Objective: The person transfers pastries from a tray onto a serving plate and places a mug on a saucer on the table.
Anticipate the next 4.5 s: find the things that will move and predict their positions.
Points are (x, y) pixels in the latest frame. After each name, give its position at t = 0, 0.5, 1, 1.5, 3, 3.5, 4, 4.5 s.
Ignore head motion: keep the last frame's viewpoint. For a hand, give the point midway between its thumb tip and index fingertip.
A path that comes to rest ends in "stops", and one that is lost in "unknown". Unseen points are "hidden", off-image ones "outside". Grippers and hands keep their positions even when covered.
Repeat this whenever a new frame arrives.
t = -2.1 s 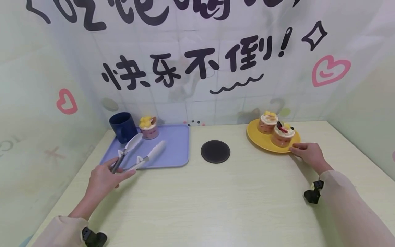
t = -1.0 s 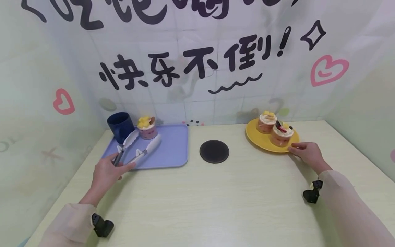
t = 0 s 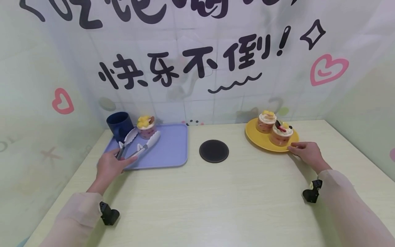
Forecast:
white and metal tongs: (130, 151) (134, 147) stops
left hand: (125, 158) (129, 155) stops

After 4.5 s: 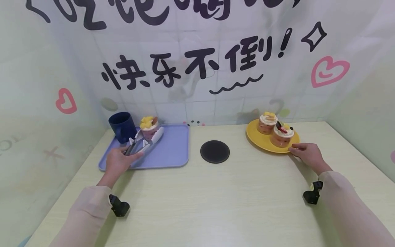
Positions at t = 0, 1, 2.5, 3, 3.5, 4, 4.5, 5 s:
white and metal tongs: (138, 146) (144, 144) (163, 145) (172, 144) (182, 144) (192, 144) (202, 143) (211, 143)
cupcake with yellow fruit topping: (149, 128) (157, 126) (179, 127) (187, 127) (198, 127) (207, 128) (217, 127) (226, 127)
left hand: (133, 153) (137, 150) (156, 149) (164, 149) (176, 149) (186, 150) (196, 150) (204, 149)

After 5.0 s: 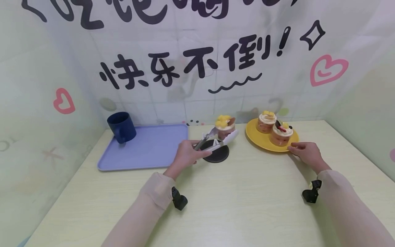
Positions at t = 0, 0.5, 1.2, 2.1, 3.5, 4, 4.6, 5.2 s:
white and metal tongs: (210, 142) (218, 142) (226, 141) (236, 140) (244, 139) (245, 139) stops
cupcake with yellow fruit topping: (225, 126) (233, 128) (242, 129) (253, 128) (260, 128) (261, 128) (262, 130) (264, 129)
left hand: (203, 148) (210, 149) (217, 150) (227, 148) (235, 147) (236, 146) stops

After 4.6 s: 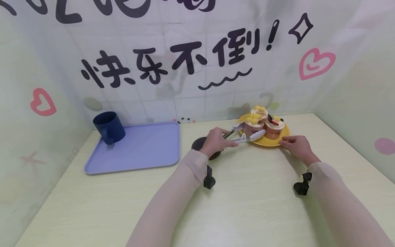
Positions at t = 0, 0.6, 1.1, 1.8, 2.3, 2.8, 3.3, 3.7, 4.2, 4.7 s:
white and metal tongs: (238, 135) (239, 135) (238, 136) (235, 136) (232, 136) (232, 138) (229, 139) (224, 139) (219, 141) (209, 142)
left hand: (229, 140) (229, 142) (228, 144) (225, 144) (222, 142) (221, 143) (217, 147) (212, 149) (207, 150) (198, 150)

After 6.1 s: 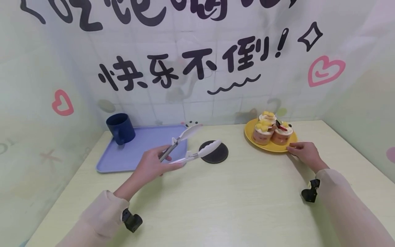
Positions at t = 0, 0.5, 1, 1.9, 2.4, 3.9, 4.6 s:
white and metal tongs: (180, 151) (165, 154) (157, 158) (143, 161) (139, 162) (135, 170) (135, 174)
left hand: (172, 154) (156, 158) (148, 162) (135, 166) (131, 171) (127, 183) (126, 180)

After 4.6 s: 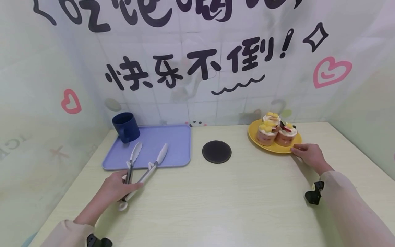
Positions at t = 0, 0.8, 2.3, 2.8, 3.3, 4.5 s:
left hand: (131, 177) (126, 179) (112, 151) (117, 142) (116, 136) (120, 132)

